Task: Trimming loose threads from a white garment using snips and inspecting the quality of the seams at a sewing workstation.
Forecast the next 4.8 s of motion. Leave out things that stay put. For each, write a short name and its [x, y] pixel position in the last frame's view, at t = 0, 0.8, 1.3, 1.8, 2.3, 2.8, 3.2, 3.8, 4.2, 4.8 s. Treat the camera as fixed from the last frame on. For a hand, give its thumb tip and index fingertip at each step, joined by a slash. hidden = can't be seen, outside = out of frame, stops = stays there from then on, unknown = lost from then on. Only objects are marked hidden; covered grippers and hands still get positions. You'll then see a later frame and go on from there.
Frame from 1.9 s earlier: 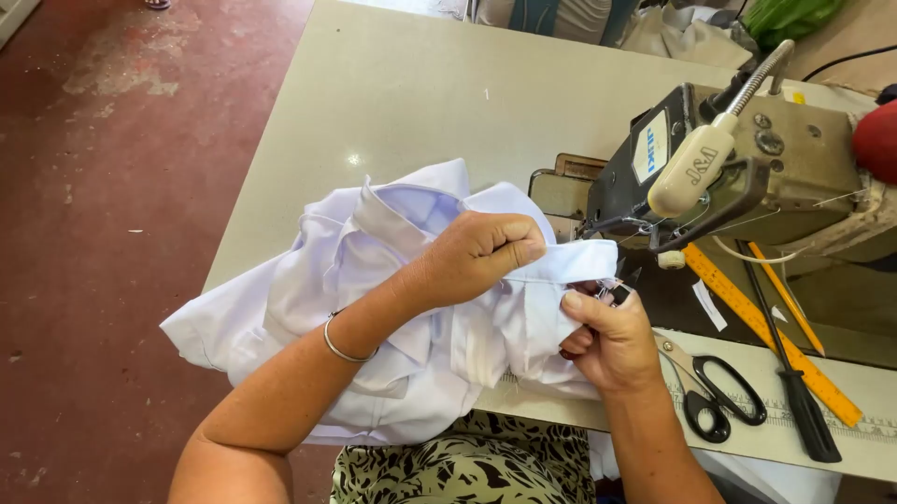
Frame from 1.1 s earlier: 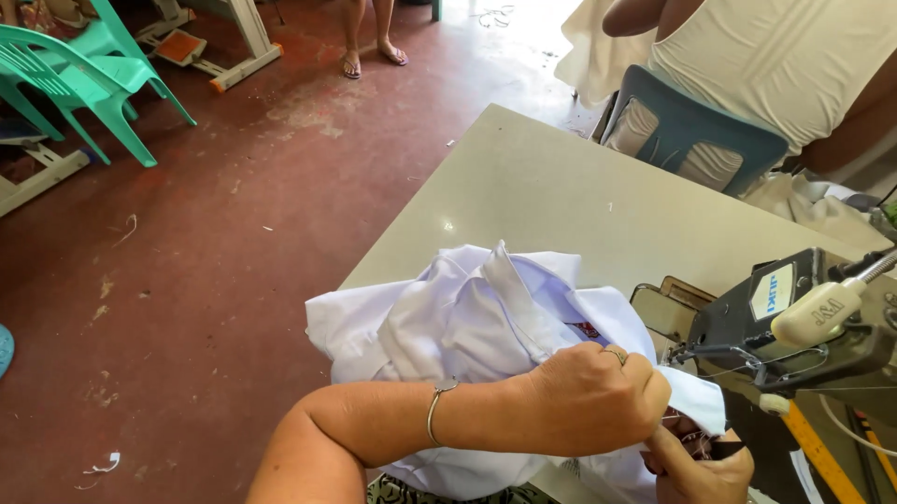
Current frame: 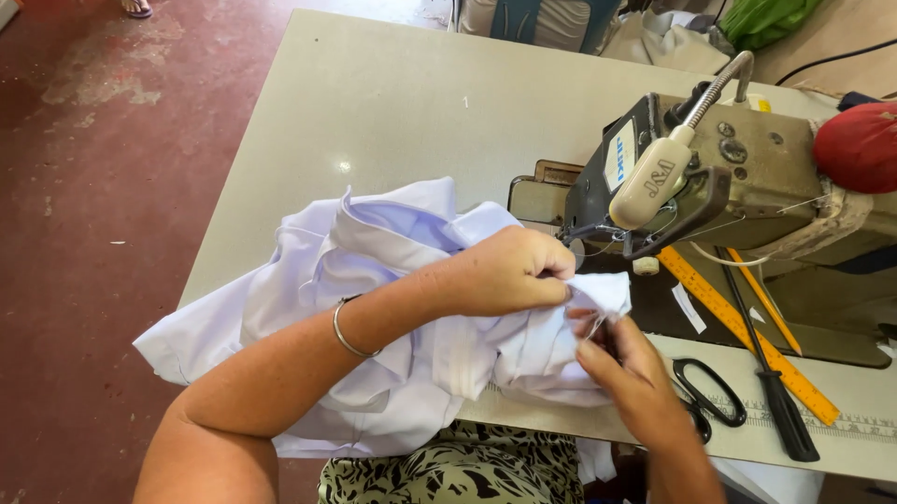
white garment: [385, 301] [389, 326] [388, 325] [391, 326] [386, 320] [378, 311] stops
black thread snips: [605, 333] [598, 344] [595, 339] [593, 339] [618, 342] [603, 341] [590, 340] [572, 340] [569, 338] [632, 366]
left hand: [560, 296]/[535, 293] [578, 319]/[562, 320] [582, 323]/[564, 323] [569, 325]/[553, 314] [568, 310]/[546, 311] [536, 311]/[534, 313] [571, 287]/[538, 284] [581, 300]/[551, 305] [583, 304]/[555, 306] [543, 276]/[517, 283]
right hand: [584, 348]/[575, 333] [597, 366]/[617, 349] [601, 362]/[624, 351] [598, 360]/[622, 350] [575, 338]/[591, 350] [562, 343]/[568, 316] [600, 389]/[592, 353] [585, 362]/[588, 340] [583, 360]/[591, 347] [584, 360]/[593, 333]

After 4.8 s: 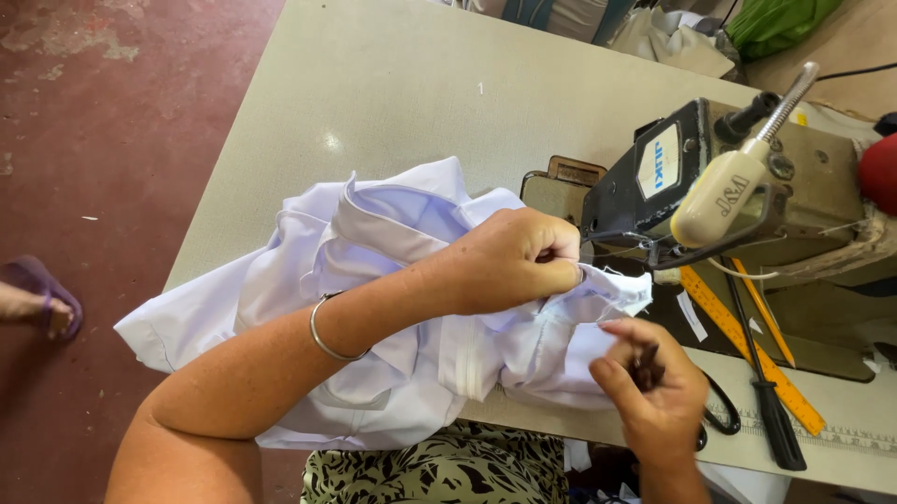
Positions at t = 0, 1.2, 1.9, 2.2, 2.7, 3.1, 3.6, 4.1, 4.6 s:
black thread snips: [645, 367] [664, 363] [672, 339] [670, 337] [677, 343] [681, 361] [676, 353] [675, 348] [665, 339]
left hand: [564, 272]/[539, 278] [582, 295]/[592, 301] [616, 302]/[598, 318] [618, 287]/[589, 304] [652, 341]/[639, 339] [626, 337]/[581, 339] [616, 339]/[597, 333] [616, 329]/[598, 336] [614, 324]/[583, 332]
right hand: [595, 358]/[605, 331] [624, 328]/[612, 316] [624, 317]/[623, 317] [631, 330]/[615, 313] [675, 354]/[633, 317] [649, 343]/[627, 336] [635, 335]/[621, 340] [643, 331]/[625, 347] [629, 327]/[616, 341]

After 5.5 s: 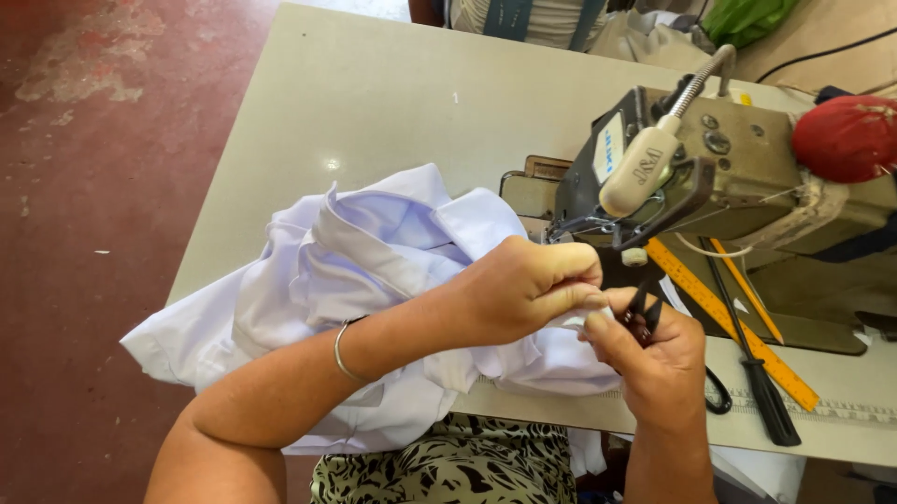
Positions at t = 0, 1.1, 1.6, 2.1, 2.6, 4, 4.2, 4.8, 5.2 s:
white garment: [371, 301] [375, 319] [371, 311] [356, 318] [352, 317] [436, 341] [439, 339] [424, 323] [426, 333]
black thread snips: [642, 314] [612, 330] [647, 345] [533, 338] [597, 345] [724, 320] [727, 322] [685, 304] [688, 307]
left hand: [595, 292]/[575, 298] [531, 328]/[517, 327] [489, 354]/[472, 369] [462, 357]/[443, 377] [438, 309]/[425, 352] [499, 295]/[476, 293] [474, 292]/[483, 289] [413, 207]/[436, 199] [458, 246]/[464, 235]
right hand: [594, 317]/[587, 306] [560, 333]/[567, 293] [591, 343]/[592, 323] [505, 357]/[505, 352] [556, 358]/[562, 364] [679, 335]/[680, 331] [687, 336]/[684, 331] [639, 314]/[633, 287] [644, 309]/[643, 283]

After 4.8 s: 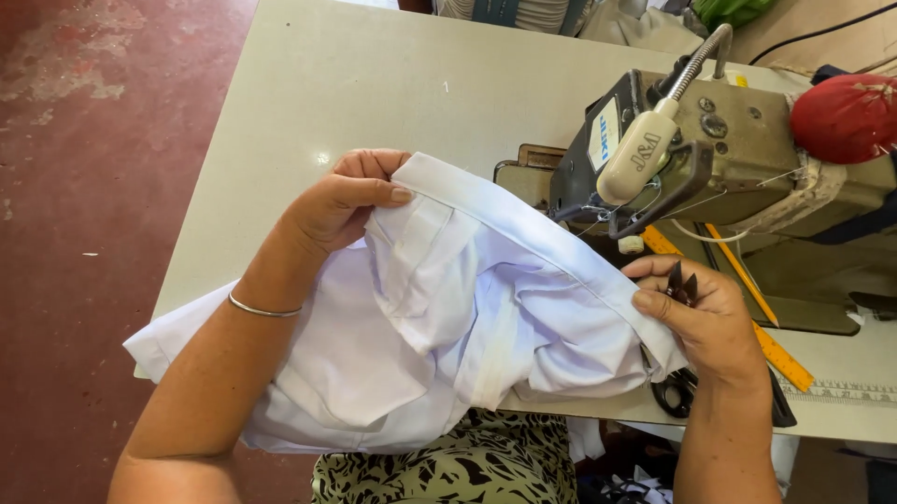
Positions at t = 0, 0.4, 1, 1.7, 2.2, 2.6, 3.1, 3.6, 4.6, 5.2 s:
white garment: [421, 315] [422, 324] [402, 344] [396, 340] [407, 335] [412, 331] [407, 325] [409, 328] outside outside
black thread snips: [681, 287] [684, 291] [600, 299] [618, 290] [570, 342] [528, 360] [505, 375] [507, 375] hidden [384, 428]
left hand: [405, 197]/[428, 188] [452, 235]/[458, 224] [495, 318]/[521, 310] [516, 315]/[522, 312] [513, 285]/[442, 277] [477, 316]/[462, 327] [471, 320]/[436, 345] [473, 322]/[445, 351] [279, 499]/[249, 493] unknown
right hand: [635, 299]/[629, 272] [641, 294]/[639, 268] [557, 293]/[551, 288] [573, 278]/[569, 273] [546, 347]/[523, 337] [511, 363]/[485, 364] [494, 376]/[489, 388] [495, 376]/[493, 391] [499, 481]/[493, 469] [379, 434]/[367, 454]

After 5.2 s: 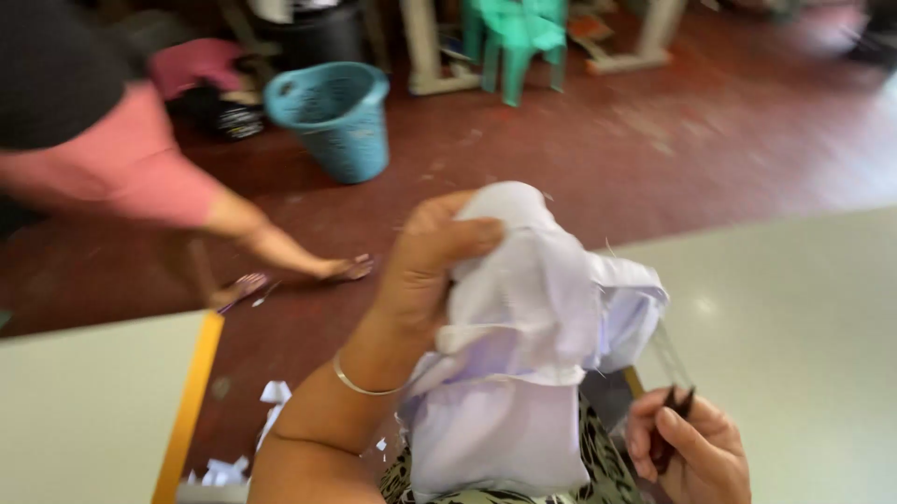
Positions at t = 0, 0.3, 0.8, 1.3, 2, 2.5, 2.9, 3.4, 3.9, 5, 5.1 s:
white garment: [516, 343] [286, 358] outside [60, 496] [76, 500] [68, 494] [108, 492] [142, 467] [157, 459] [837, 377] [774, 444]
black thread snips: [670, 420] [515, 309] [262, 330] [66, 396] [33, 421] [68, 386] [185, 366] [287, 301] [291, 282] outside hidden
left hand: [501, 231]/[530, 209] [207, 270]/[218, 273] outside outside [2, 460]/[12, 448] [7, 461]/[19, 457] outside outside outside [591, 131]/[630, 87] [730, 202]/[767, 177]
right hand: [664, 416]/[637, 413] [507, 305]/[493, 311] [260, 352]/[235, 350] [55, 428]/[11, 438] [17, 458]/outside [57, 419]/[11, 413] [195, 400]/[208, 380] [292, 335]/[289, 331] [288, 310]/[292, 313] unknown

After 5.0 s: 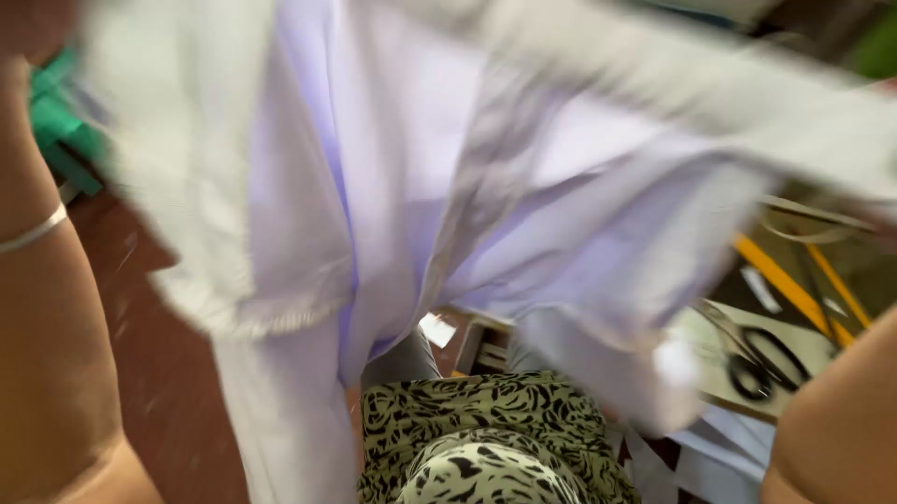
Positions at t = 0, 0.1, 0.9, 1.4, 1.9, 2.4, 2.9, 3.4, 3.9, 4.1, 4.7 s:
white garment: [421, 196] [443, 259] [419, 227] [378, 219] [381, 211] [382, 211] [385, 211] [387, 209] [388, 206] [386, 201] [395, 191]
black thread snips: [753, 245] [854, 184] [611, 263] [587, 263] [565, 262] [543, 262] [558, 250] [561, 252] [561, 262] [571, 253] [607, 221]
left hand: [119, 193]/[101, 131] [276, 153]/[273, 118] [423, 125]/[440, 119] [494, 243]/[499, 250] [505, 248]/[509, 218] [500, 249]/[508, 224] [499, 257]/[502, 246] [500, 268]/[510, 246] [495, 253]/[489, 238] [503, 242]/[500, 242] [517, 181]/[518, 196]
right hand: [827, 163]/[808, 183] [751, 209]/[747, 200] [576, 262]/[569, 251] [504, 294]/[506, 281] [520, 238]/[518, 239] [506, 271]/[514, 248] [517, 259]/[534, 255] [515, 255]/[535, 255] [520, 266]/[537, 254] [515, 278]/[528, 243] [571, 227]/[560, 230]

